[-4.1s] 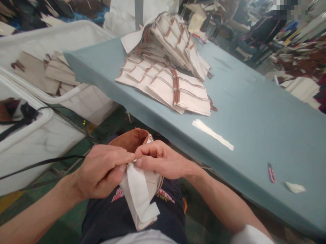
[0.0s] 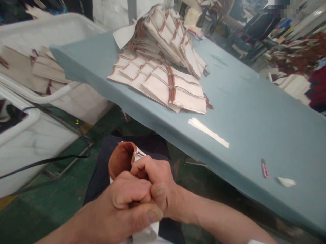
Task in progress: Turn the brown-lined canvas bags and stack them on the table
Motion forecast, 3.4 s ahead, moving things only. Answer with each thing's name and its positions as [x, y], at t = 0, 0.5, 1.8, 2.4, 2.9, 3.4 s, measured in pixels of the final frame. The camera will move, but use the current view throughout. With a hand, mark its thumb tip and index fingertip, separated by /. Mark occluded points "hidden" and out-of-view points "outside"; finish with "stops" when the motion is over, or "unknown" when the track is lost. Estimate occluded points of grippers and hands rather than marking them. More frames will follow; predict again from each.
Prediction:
brown-lined canvas bag: [130, 176] [143, 175] [146, 179] [143, 174] [146, 159] [149, 144]
left hand: [159, 200]/[133, 213] [142, 165]/[133, 173] [156, 170]/[136, 197] [180, 228]/outside unknown
right hand: [146, 188]/[132, 180] [148, 142]/[147, 155] [169, 142]/[155, 159] [163, 127]/[149, 136] unknown

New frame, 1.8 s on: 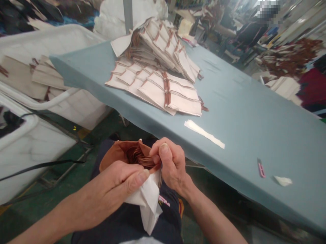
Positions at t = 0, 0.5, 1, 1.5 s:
brown-lined canvas bag: [140, 180] [139, 175] [142, 160] [144, 146]
left hand: [151, 170]/[131, 198] [175, 228]/outside unknown
right hand: [161, 143]/[150, 160] [158, 130]/[145, 139] unknown

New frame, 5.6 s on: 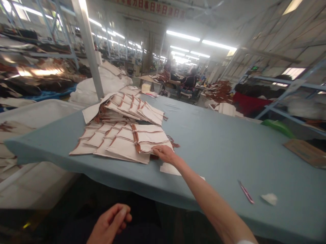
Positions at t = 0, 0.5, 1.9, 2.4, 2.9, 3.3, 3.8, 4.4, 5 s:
brown-lined canvas bag: [152, 139] [153, 141] [147, 132] [137, 142] [137, 128] [173, 112] [188, 115] [220, 138] outside
brown-lined canvas bag: hidden hidden hidden hidden hidden [134, 143] [142, 143] [130, 144] [133, 145]
left hand: [126, 203]/[129, 212] [135, 154]/[136, 155] [139, 143]/[137, 146] [145, 146]/[141, 139] unknown
right hand: [151, 155]/[152, 150] [141, 145]/[143, 143] [158, 111]/[159, 116] [135, 123]/[137, 127] [121, 110]/[124, 109] [169, 74]/[176, 83] [183, 81]/[190, 84] [206, 91]/[220, 105] [101, 218]/[110, 224]

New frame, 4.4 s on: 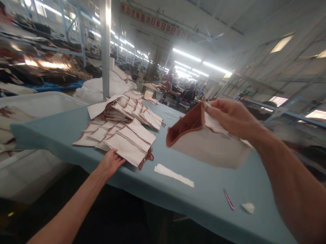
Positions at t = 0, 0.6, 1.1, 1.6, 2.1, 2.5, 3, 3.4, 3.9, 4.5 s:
brown-lined canvas bag: [208, 139] [106, 220] [110, 238] outside outside outside outside outside outside outside
left hand: [119, 144]/[121, 146] outside [97, 233]/outside outside outside outside [72, 243]/outside outside outside outside
right hand: [200, 105]/[210, 116] [111, 191]/[116, 199] [110, 198]/[112, 201] outside/[100, 242] [80, 242]/outside outside outside outside outside outside

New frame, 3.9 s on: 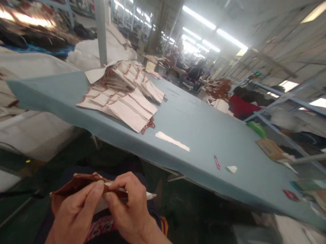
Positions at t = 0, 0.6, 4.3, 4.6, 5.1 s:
brown-lined canvas bag: [102, 193] [97, 205] [113, 180] [141, 178] [141, 178]
left hand: [102, 185]/[108, 191] [112, 198]/[112, 205] [137, 164]/[136, 168] [162, 146]/[165, 138] [163, 145]/[163, 139]
right hand: [105, 194]/[106, 192] [112, 201]/[111, 199] [182, 132]/[180, 137] [176, 136]/[175, 141] [194, 136]/[191, 138]

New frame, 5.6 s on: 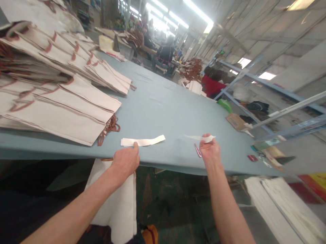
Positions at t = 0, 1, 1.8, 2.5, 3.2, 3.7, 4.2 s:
brown-lined canvas bag: [115, 203] hidden outside outside outside outside outside
white strip: [199, 138] [20, 243] [46, 237] outside outside outside outside
right hand: [212, 131]/[208, 130] [71, 172]/[87, 175] [79, 196]/[86, 200] outside outside outside outside

